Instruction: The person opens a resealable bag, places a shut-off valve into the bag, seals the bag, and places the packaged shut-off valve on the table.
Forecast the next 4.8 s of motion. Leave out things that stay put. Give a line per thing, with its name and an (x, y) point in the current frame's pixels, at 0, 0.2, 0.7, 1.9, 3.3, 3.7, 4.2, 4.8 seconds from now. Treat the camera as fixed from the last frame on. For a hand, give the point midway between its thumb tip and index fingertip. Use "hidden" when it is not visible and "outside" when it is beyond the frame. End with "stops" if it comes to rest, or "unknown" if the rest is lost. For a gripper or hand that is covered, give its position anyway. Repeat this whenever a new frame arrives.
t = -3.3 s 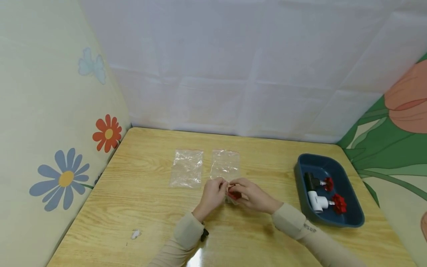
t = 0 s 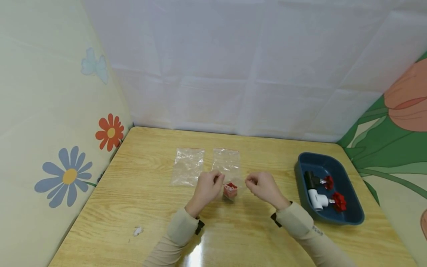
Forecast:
left hand: (225, 180) (225, 179) (223, 179) (224, 187) (224, 186) (223, 186) (227, 188) (230, 188)
right hand: (248, 184) (247, 184) (246, 183) (246, 181) (241, 188) (243, 188) (243, 188) (239, 188)

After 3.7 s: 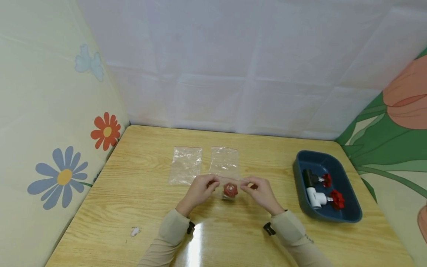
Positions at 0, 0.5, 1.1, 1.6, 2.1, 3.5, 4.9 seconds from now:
left hand: (221, 185) (225, 187) (229, 188) (229, 185) (228, 184) (219, 176) (220, 179)
right hand: (242, 187) (242, 187) (238, 187) (239, 184) (240, 183) (247, 180) (248, 184)

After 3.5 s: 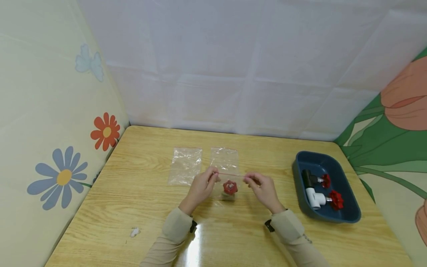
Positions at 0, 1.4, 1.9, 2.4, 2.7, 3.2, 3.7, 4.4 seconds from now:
left hand: (219, 176) (220, 179) (223, 181) (222, 181) (222, 181) (224, 182) (225, 182) (228, 182)

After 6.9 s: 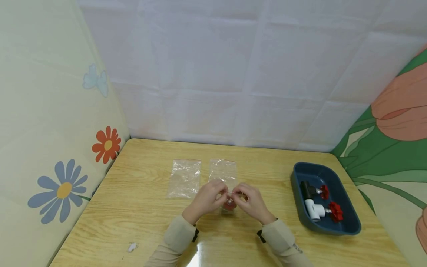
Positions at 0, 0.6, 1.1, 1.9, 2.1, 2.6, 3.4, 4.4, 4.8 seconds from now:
brass shut-off valve with red handwheel: (229, 205) (229, 205) (229, 205) (228, 203) (228, 203) (227, 203) (228, 202) (239, 198) (250, 189)
clear resealable plastic bag: (228, 204) (228, 205) (228, 204) (227, 201) (226, 201) (227, 201) (227, 200) (237, 193) (250, 183)
left hand: (229, 195) (230, 196) (232, 196) (221, 195) (220, 194) (221, 194) (223, 198) (236, 190) (247, 178)
right hand: (235, 197) (234, 197) (233, 196) (235, 195) (235, 195) (232, 199) (233, 199) (246, 190) (258, 180)

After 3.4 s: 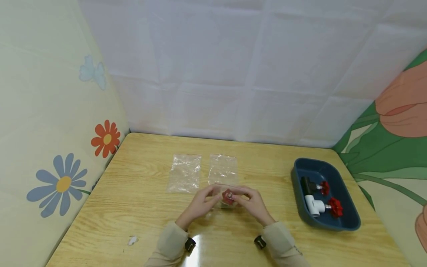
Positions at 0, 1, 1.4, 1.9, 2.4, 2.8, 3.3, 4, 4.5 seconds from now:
brass shut-off valve with red handwheel: (228, 198) (239, 194) (250, 185) (257, 182) (261, 181) (262, 180) (263, 178) stops
clear resealable plastic bag: (227, 196) (237, 189) (251, 179) (258, 176) (261, 174) (261, 173) stops
left hand: (223, 194) (236, 186) (247, 174) (255, 171) (257, 171) (257, 170) (255, 172) (249, 168) (244, 169)
right hand: (233, 195) (246, 186) (258, 176) (267, 170) (270, 168) (271, 169) (271, 168) (274, 167) (268, 173)

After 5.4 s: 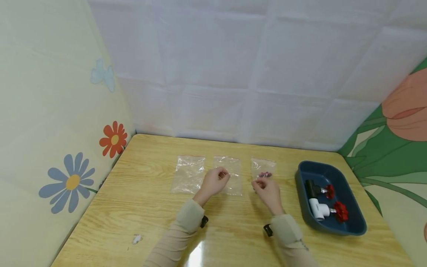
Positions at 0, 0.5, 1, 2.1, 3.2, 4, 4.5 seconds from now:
left hand: (232, 177) (222, 174) (218, 167) (215, 171) (216, 171) (218, 172) (219, 174)
right hand: (256, 184) (250, 182) (246, 171) (241, 172) (244, 172) (247, 177) (248, 181)

